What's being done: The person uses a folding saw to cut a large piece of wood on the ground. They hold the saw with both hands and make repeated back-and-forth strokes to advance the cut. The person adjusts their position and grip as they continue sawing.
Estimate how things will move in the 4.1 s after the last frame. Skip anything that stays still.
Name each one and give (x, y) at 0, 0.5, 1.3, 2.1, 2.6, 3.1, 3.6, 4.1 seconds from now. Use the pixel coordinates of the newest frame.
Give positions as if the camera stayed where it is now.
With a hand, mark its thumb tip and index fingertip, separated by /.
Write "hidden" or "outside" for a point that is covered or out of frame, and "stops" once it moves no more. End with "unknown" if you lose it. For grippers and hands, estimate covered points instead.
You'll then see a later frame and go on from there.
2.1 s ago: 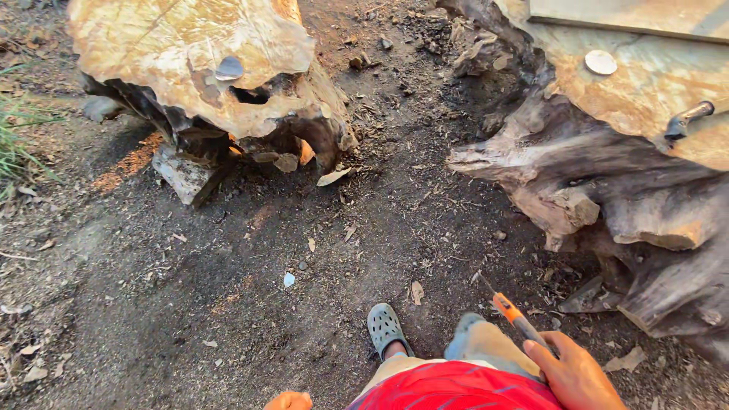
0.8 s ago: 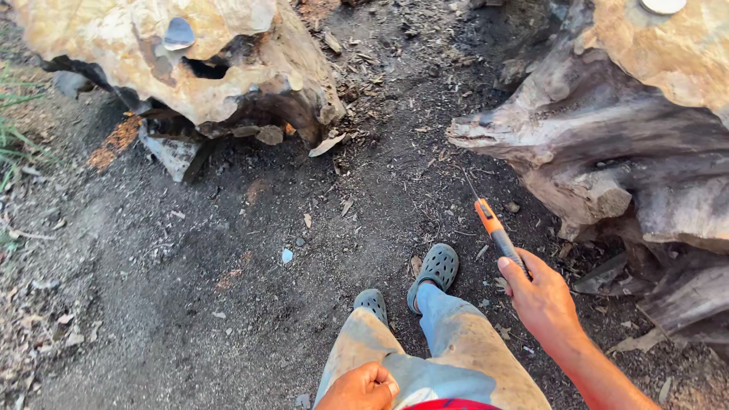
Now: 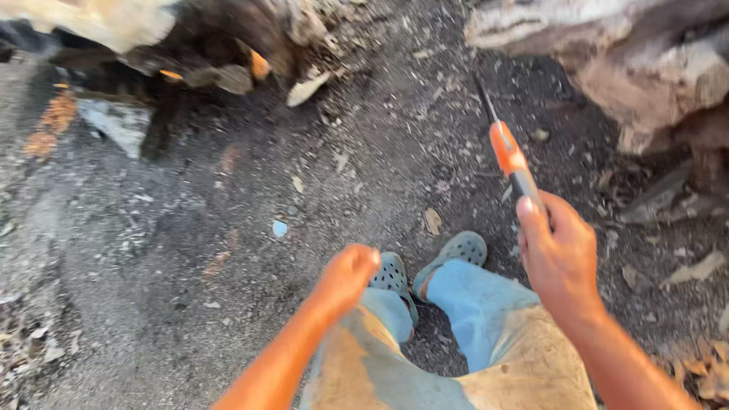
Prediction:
folding saw with orange and black handle: (509, 153) (549, 111) (577, 164) (538, 173) (537, 93) stops
left hand: (375, 255)/(372, 257) (464, 52)/(453, 53) outside outside (483, 115)/(499, 125) (530, 113)/(542, 128) stops
right hand: (527, 203)/(518, 202) (551, 136)/(557, 116) (547, 222)/(565, 200) (536, 227)/(549, 205) (531, 145)/(549, 112) (522, 151)/(543, 112) (525, 146)/(538, 116) (528, 146)/(545, 114)

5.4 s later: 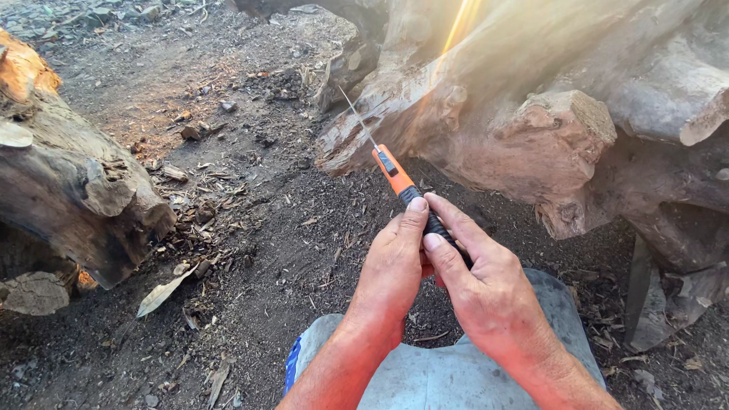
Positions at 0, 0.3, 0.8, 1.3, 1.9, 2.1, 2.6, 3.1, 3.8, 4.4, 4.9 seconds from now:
folding saw with orange and black handle: (394, 171) (396, 172) (395, 167) (399, 167) (399, 171) (398, 171) (379, 134) (424, 192) (372, 127) (405, 186) (395, 180)
left hand: (416, 203)/(442, 225) (416, 204)/(444, 225) (417, 198)/(446, 223) (421, 201)/(451, 221) (420, 206)/(447, 234) (418, 212)/(443, 235) (402, 155)/(432, 177) (442, 204)/(476, 216) (398, 152)/(426, 185) (428, 204)/(460, 229) (406, 198)/(435, 220)
right hand: (433, 244)/(432, 201) (429, 244)/(432, 204) (433, 234)/(432, 196) (436, 233)/(435, 195) (436, 242)/(436, 203) (437, 244)/(436, 203) (414, 186)/(413, 155) (460, 241)/(459, 202) (407, 175)/(397, 154) (441, 235)/(441, 200) (423, 230)/(426, 192)

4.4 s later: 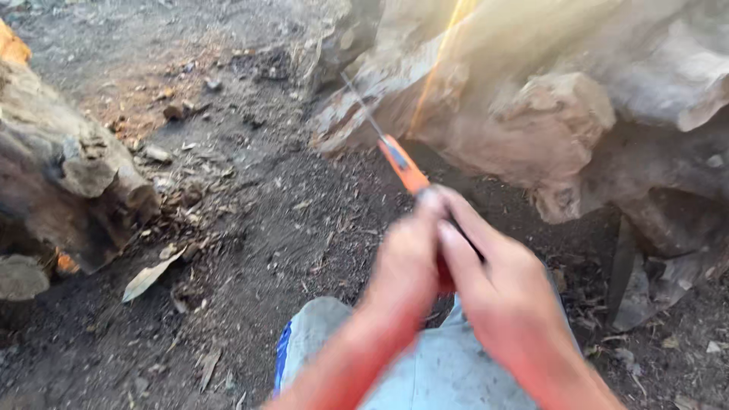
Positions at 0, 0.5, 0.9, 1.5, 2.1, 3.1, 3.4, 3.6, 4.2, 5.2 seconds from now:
folding saw with orange and black handle: (404, 167) (393, 161) (424, 131) (418, 174) (368, 103) (374, 108) (378, 119) (391, 151) (412, 183) (364, 101)
left hand: (427, 187)/(459, 212) (404, 180)/(433, 203) (463, 169)/(486, 193) (464, 183)/(428, 174) (435, 101)/(433, 117) (421, 127)/(418, 94) (427, 120)/(428, 92) (440, 159)/(434, 146) (460, 180)/(447, 186) (423, 108)/(418, 109)
right hand: (442, 219)/(442, 183) (423, 213)/(426, 174) (480, 229)/(478, 173) (474, 250)/(468, 212) (414, 168)/(411, 139) (414, 171)/(408, 142) (410, 170)/(407, 140) (429, 215)/(425, 177) (449, 248)/(450, 212) (405, 167)/(400, 140)

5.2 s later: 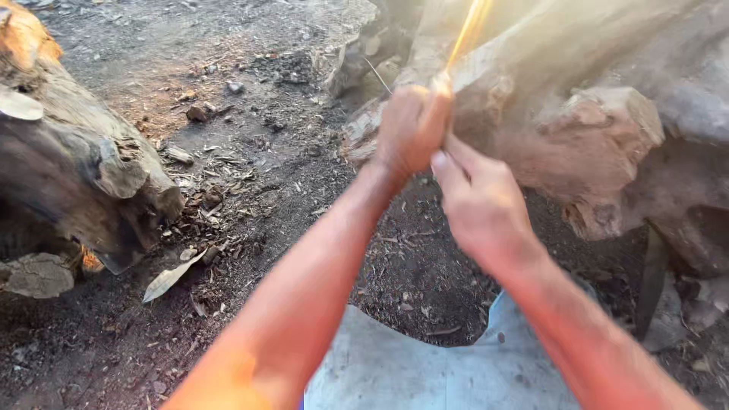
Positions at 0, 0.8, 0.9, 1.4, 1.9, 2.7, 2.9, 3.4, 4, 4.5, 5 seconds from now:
folding saw with orange and black handle: (404, 108) (431, 157) (403, 111) (410, 117) (419, 139) (398, 119) (444, 201) (435, 163) (415, 127) (420, 139) (415, 159)
left hand: (465, 117)/(458, 118) (480, 154)/(467, 159) (466, 116)/(456, 115) (471, 124)/(466, 110) (477, 145)/(467, 144) (463, 126)/(454, 117) (498, 200)/(482, 209) (485, 174)/(474, 168) (469, 122)/(463, 126) (472, 155)/(466, 142) (463, 142)/(460, 128)
right hand: (446, 178)/(439, 149) (464, 220)/(456, 186) (451, 179)/(443, 152) (452, 179)/(443, 148) (467, 222)/(460, 184) (437, 177)/(433, 146) (486, 270)/(485, 231) (477, 232)/(475, 196) (469, 206)/(460, 177) (466, 218)/(461, 183) (458, 219)/(449, 181)

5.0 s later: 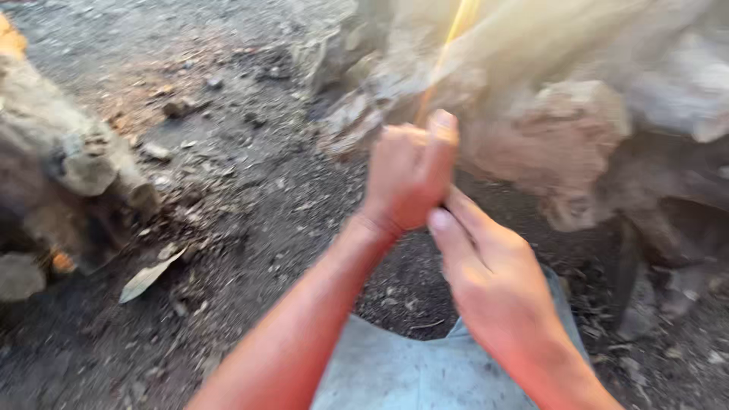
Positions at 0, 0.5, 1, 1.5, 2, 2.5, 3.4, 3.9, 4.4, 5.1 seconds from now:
folding saw with orange and black handle: (399, 146) (388, 107) (408, 144) (416, 150) (416, 182) (422, 201) (420, 173) (391, 122) (368, 115) (410, 190)
left hand: (446, 129)/(443, 115) (419, 107)/(420, 102) (464, 160)/(453, 171) (466, 170)/(457, 170) (462, 193)/(452, 207) (462, 198)/(455, 196) (459, 169)/(451, 164) (440, 123)/(435, 127) (425, 112)/(419, 116) (449, 183)/(444, 196)
right hand: (440, 203)/(431, 167) (418, 161)/(417, 127) (457, 213)/(454, 184) (463, 225)/(462, 193) (467, 256)/(466, 222) (462, 257)/(458, 218) (458, 224)/(451, 188) (427, 177)/(424, 147) (409, 173)/(404, 152) (452, 251)/(454, 214)

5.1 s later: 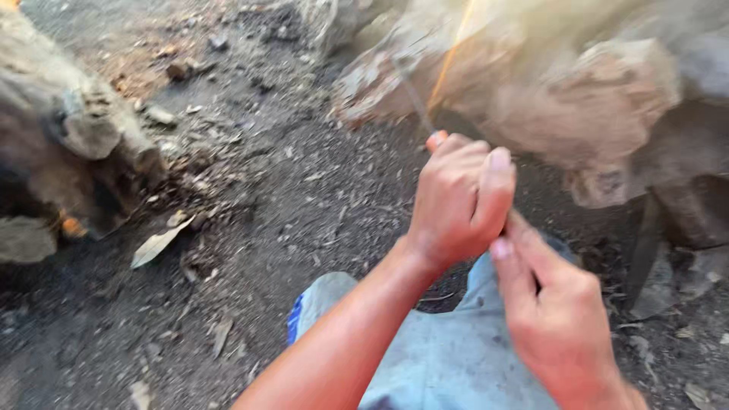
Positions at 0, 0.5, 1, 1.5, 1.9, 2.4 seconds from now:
folding saw with orange and black handle: (447, 157) (432, 117) (420, 94) (419, 88) (427, 114) (402, 83)
left hand: (491, 150)/(483, 165) (475, 120)/(467, 129) (471, 102)/(463, 108) (466, 106)/(462, 105) (482, 135)/(476, 130) (449, 83)/(443, 86)
right hand: (492, 225)/(494, 185) (469, 184)/(472, 150) (460, 157)/(457, 123) (455, 147)/(451, 119) (474, 187)/(472, 157) (449, 155)/(443, 121)

